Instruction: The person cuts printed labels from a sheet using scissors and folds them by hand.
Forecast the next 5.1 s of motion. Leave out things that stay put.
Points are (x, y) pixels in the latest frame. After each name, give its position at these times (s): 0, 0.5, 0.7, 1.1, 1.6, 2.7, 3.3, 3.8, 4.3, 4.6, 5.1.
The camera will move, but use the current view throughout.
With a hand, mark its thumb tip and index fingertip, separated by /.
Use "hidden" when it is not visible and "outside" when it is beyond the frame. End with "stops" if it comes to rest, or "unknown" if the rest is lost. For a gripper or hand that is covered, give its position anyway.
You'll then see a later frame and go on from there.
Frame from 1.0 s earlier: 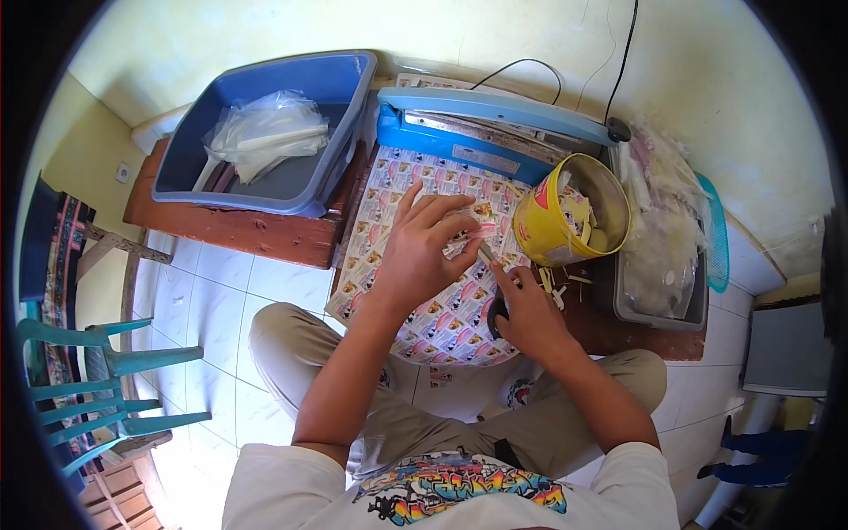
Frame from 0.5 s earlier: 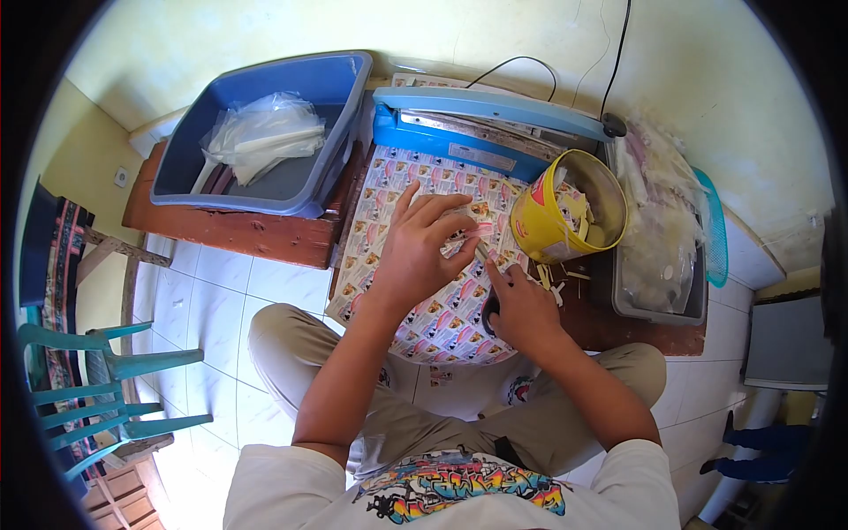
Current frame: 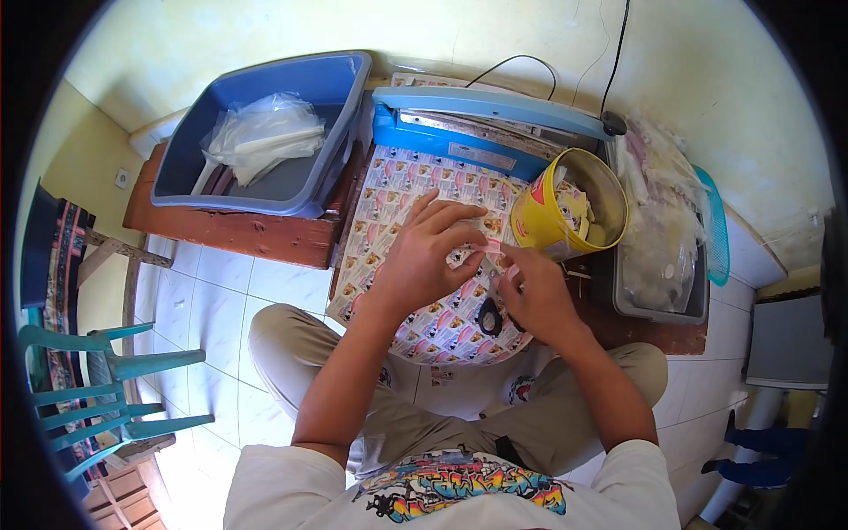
black-handled scissors: (493, 284) (493, 284) (493, 284) (493, 284) (493, 284) (493, 284) (499, 288) (498, 283) (499, 270) (506, 271) (504, 276)
small printed label: (485, 246) (503, 259) (497, 243) (502, 232) (502, 229) (507, 227) (482, 222) (479, 206) (457, 204) (453, 190) (470, 196)
left hand: (477, 252)/(476, 243) (484, 279)/(490, 271) (483, 273)/(492, 263) (478, 251)/(491, 235) (483, 246)/(490, 227) (490, 248)/(498, 236) (473, 233)/(477, 220) (472, 230)/(474, 217) (457, 222)/(454, 213) (455, 218)/(449, 206) (467, 227)/(463, 216)
right hand: (499, 286)/(500, 248) (508, 256)/(507, 251) (510, 252)/(510, 251) (507, 254)/(508, 252) (510, 249)/(508, 242) (507, 249)/(510, 234) (501, 312)/(506, 275) (496, 317)/(497, 268) (490, 317)/(501, 251) (488, 322)/(503, 241) (484, 329)/(499, 239)

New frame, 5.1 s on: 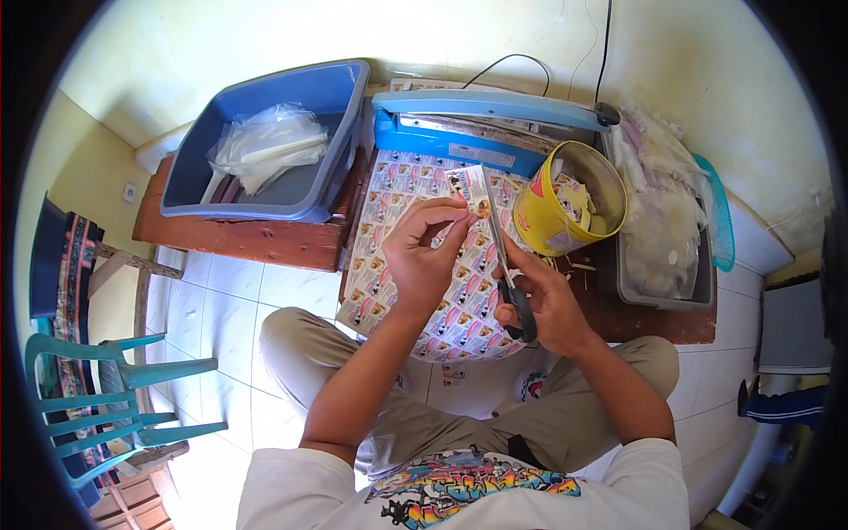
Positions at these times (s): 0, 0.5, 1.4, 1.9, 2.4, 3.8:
small printed label: (469, 191) hidden hidden (469, 195) (476, 201) (480, 205)

